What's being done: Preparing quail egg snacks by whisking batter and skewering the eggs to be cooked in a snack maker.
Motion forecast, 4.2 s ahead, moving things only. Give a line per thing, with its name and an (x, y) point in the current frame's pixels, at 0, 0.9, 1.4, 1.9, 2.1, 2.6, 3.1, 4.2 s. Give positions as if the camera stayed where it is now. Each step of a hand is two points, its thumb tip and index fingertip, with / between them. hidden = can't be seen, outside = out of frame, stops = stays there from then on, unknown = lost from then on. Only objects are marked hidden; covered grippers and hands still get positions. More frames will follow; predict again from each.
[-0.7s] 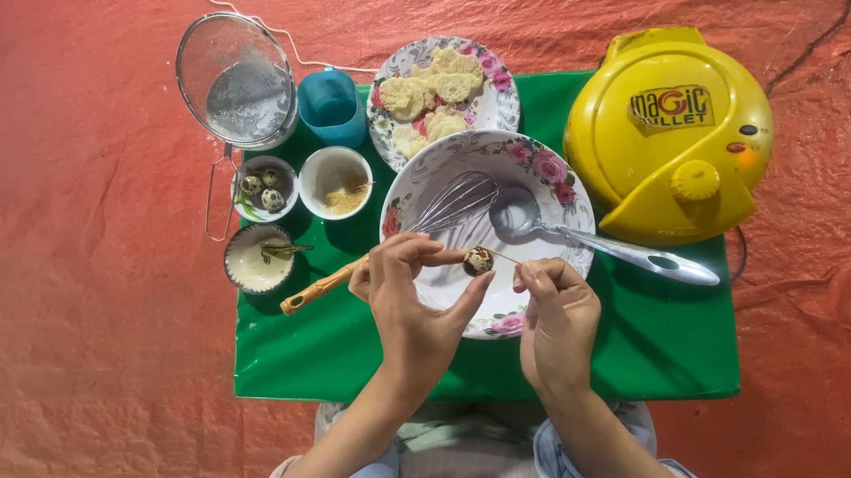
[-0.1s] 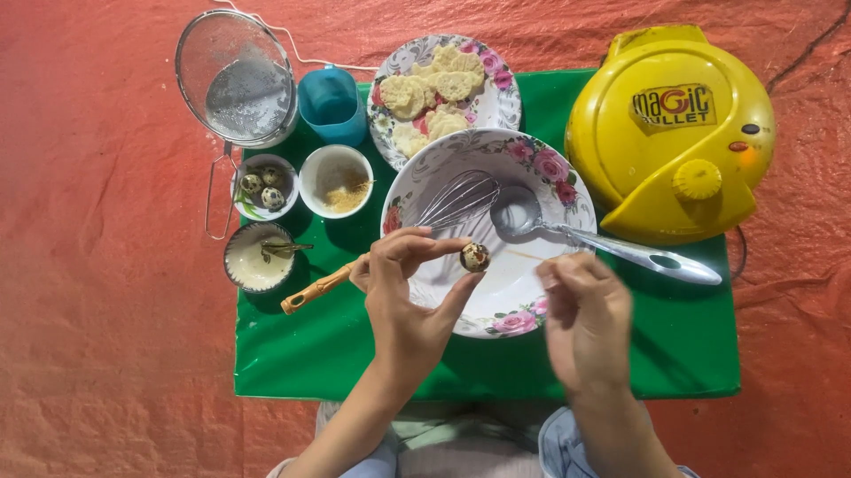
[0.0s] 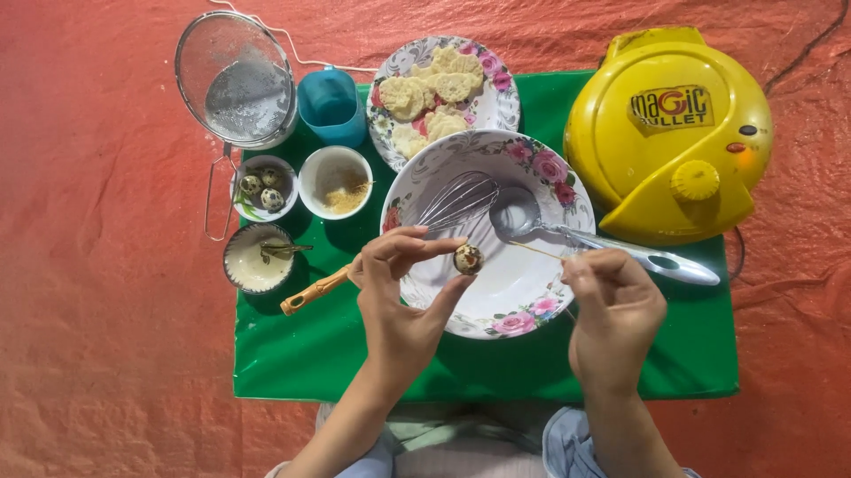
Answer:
speckled quail egg: (467, 259) (480, 266) (460, 264) (224, 209) (239, 209) (239, 204) (245, 207) (249, 209)
wooden toothpick: (537, 251) (508, 277) (544, 264) (510, 272) (496, 270) (492, 267) (494, 265) (498, 249)
left hand: (472, 277)/(423, 243) (482, 287)/(433, 247) (461, 283)/(421, 248) (242, 217)/(227, 202) (254, 214)/(243, 203) (256, 205)/(241, 201) (261, 211)/(243, 204) (442, 239)/(438, 211)
right hand: (562, 263)/(569, 282) (519, 298)/(531, 311) (579, 285)/(588, 283) (530, 286)/(538, 288) (515, 279)/(524, 283) (510, 276)/(515, 273) (511, 275)/(514, 271) (512, 260)/(517, 254)

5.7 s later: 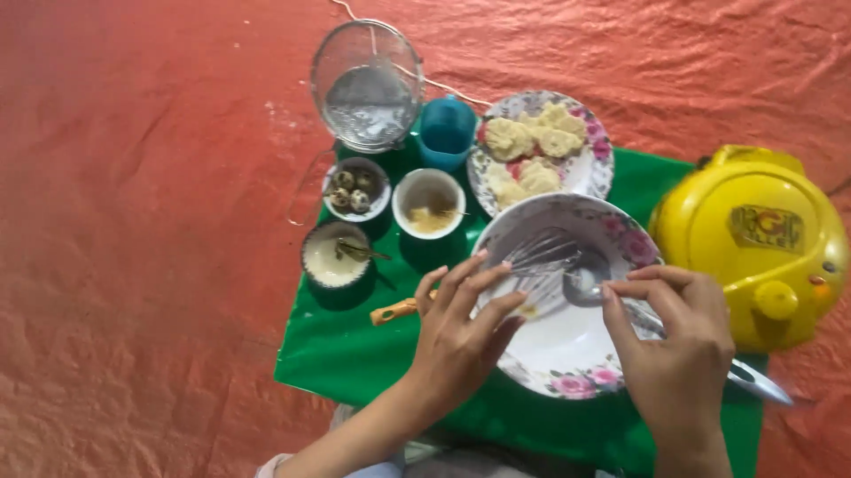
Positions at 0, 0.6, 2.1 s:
left hand: (514, 317)/(522, 297) (482, 343)/(480, 324) (367, 326)/(330, 304)
right hand: (606, 299)/(615, 292) (468, 206)/(473, 202) (389, 258)/(379, 237)

